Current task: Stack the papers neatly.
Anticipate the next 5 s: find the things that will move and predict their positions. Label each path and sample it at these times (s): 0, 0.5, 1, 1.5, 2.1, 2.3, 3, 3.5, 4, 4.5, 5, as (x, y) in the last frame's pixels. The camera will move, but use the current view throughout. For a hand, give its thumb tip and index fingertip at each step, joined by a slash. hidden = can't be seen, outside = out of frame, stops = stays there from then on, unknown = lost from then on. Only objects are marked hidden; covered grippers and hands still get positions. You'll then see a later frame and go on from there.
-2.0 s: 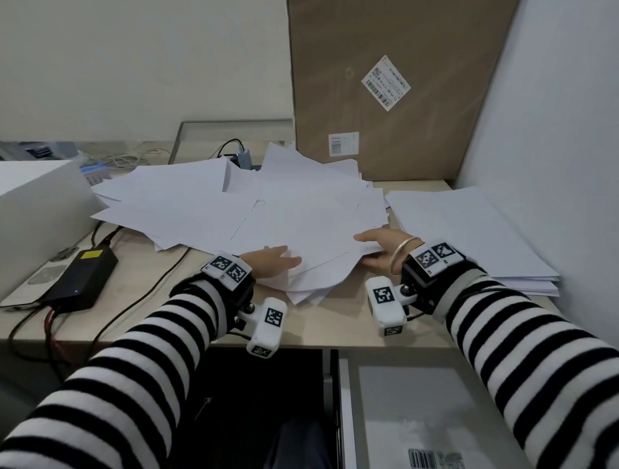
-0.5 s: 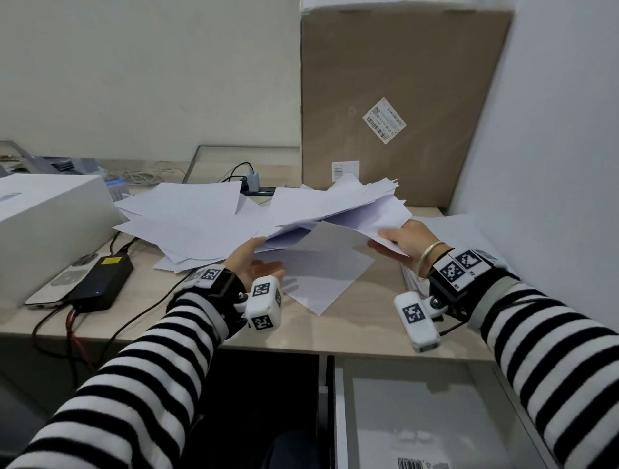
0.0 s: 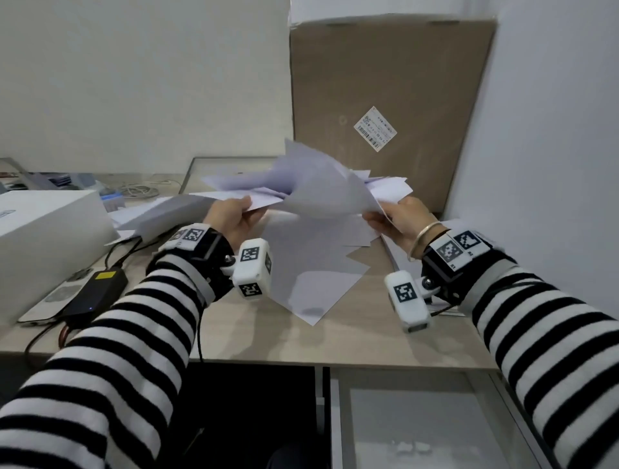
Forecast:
bunch of white paper sheets: (319, 186) (327, 231) (321, 240) (336, 246) (348, 257) (345, 260) (353, 215) (359, 208) (393, 170) (375, 151) (337, 199)
left hand: (249, 202)/(264, 202) (278, 255)/(278, 258) (282, 262)/(261, 239) (318, 267)/(303, 247) (311, 285)/(316, 249) (288, 258)/(288, 257) (249, 262)/(249, 246) (278, 257)/(274, 299) (325, 231)/(331, 230) (291, 194)/(295, 174) (273, 232)/(276, 224)
right hand: (374, 206)/(368, 207) (375, 247)/(373, 245) (385, 261)/(383, 261) (389, 266)/(398, 275) (388, 261)/(395, 266) (384, 269)/(390, 276) (413, 237)/(417, 242) (413, 230)/(421, 234) (429, 208)/(435, 210) (399, 189)/(405, 194) (375, 228)/(386, 233)

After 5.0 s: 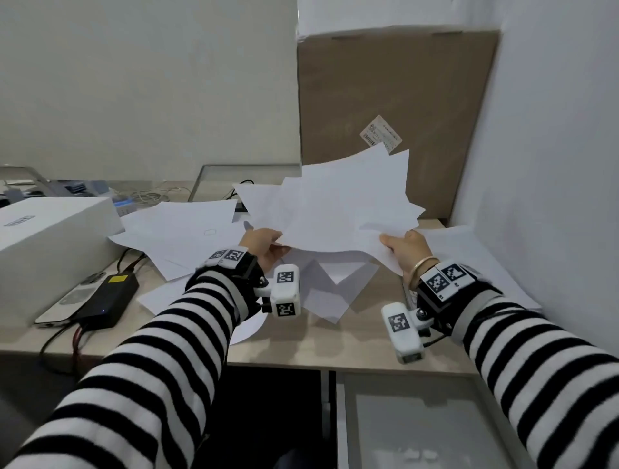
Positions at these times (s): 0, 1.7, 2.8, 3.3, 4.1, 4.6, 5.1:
bunch of white paper sheets: (343, 205) (328, 267) (357, 282) (360, 282) (405, 214) (346, 238) (362, 236)
left hand: (280, 238)/(283, 230) (223, 268)/(218, 284) (319, 287)/(313, 288) (321, 292)/(309, 296) (238, 283)/(228, 282) (267, 264)/(273, 277) (275, 279)/(272, 279)
right hand: (381, 234)/(391, 238) (385, 282)/(393, 287) (403, 293)/(398, 299) (403, 279)/(390, 291) (439, 264)/(443, 267) (419, 268)/(430, 274) (432, 264)/(439, 270)

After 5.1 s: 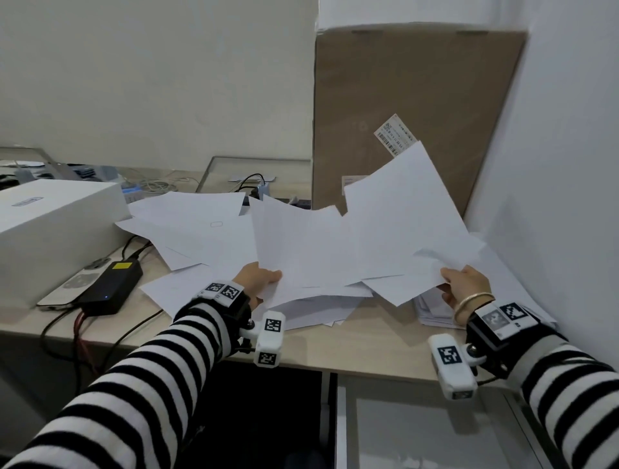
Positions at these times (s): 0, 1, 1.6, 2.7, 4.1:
bunch of white paper sheets: (372, 237) (348, 242) (346, 260) (367, 190) (397, 216)
left hand: (280, 275)/(278, 275) (320, 267)/(318, 258) (287, 278)/(291, 273) (321, 210)/(315, 198) (359, 255)/(356, 254)
right hand: (443, 270)/(450, 276) (388, 275)/(391, 275) (420, 283)/(420, 290) (404, 221)/(401, 215) (451, 272)/(444, 271)

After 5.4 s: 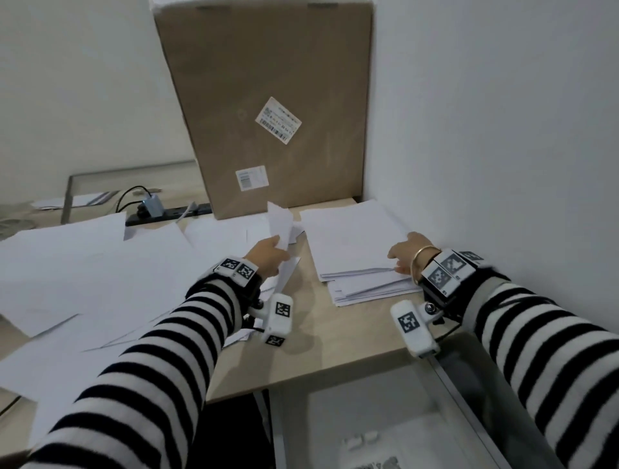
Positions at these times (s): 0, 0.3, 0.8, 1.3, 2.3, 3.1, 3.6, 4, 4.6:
bunch of white paper sheets: (116, 276) (116, 276) (116, 276) (157, 282) (146, 271) (147, 271) (148, 271) (141, 271) (144, 257)
left hand: (291, 259)/(286, 244) (295, 267)/(283, 248) (287, 268)/(274, 254) (148, 308)/(120, 304) (111, 307)/(94, 310) unknown
right hand: (385, 255)/(394, 241) (344, 255)/(352, 256) (297, 252)/(312, 268) (254, 280)/(279, 274) (243, 298)/(254, 280) unknown

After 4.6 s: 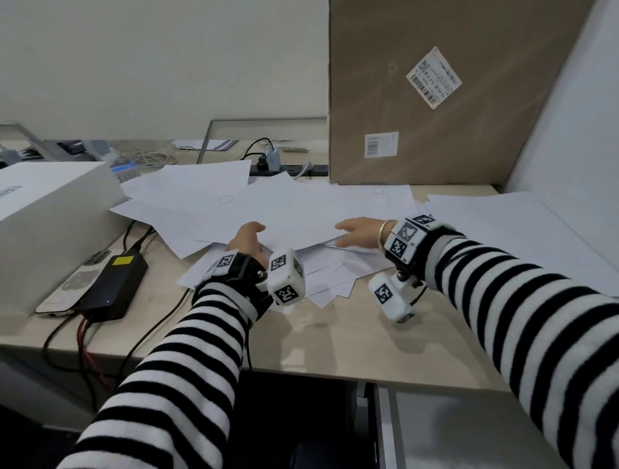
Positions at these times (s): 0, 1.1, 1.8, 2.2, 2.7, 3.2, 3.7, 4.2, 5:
bunch of white paper sheets: (285, 213) (302, 179) (329, 178) (331, 174) (408, 137) (348, 182) (322, 234) (318, 241) (302, 229)
left hand: (267, 231)/(261, 236) (269, 204)/(265, 201) (288, 219)/(292, 217) (271, 220)/(275, 222) (238, 232)/(240, 232) (296, 209)/(308, 213) (285, 268)/(277, 273) (267, 269)/(264, 276) (255, 259)/(256, 254)
right hand: (336, 245)/(339, 228) (414, 161)/(384, 196) (391, 209)/(396, 204) (409, 204)/(410, 202) (441, 193)/(442, 192) (407, 219)/(409, 212) (392, 257)/(393, 258) (380, 240)/(397, 233) (352, 243)/(382, 241)

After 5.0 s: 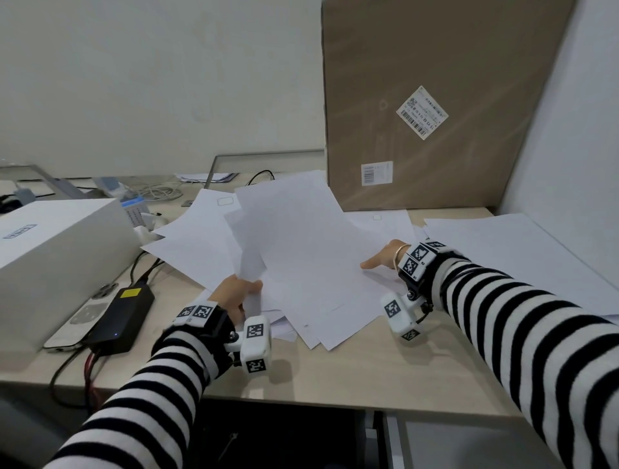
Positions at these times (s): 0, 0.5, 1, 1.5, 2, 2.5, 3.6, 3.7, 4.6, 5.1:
bunch of white paper sheets: (305, 256) (317, 249) (340, 238) (322, 272) (311, 248) (322, 246) (330, 272) (318, 274) (321, 156) (333, 156)
left hand: (259, 287)/(260, 282) (264, 287)/(257, 286) (250, 282)/(244, 284) (252, 254)/(254, 271) (251, 261)/(247, 258) (258, 261)/(258, 261) (293, 256)/(289, 273) (307, 268)/(291, 280) (286, 210)/(280, 200) (287, 194)/(284, 190)
right hand: (353, 269)/(383, 266) (392, 239)/(396, 233) (423, 233)/(415, 229) (381, 238)/(372, 238) (379, 246)/(406, 227) (395, 254)/(397, 239) unknown

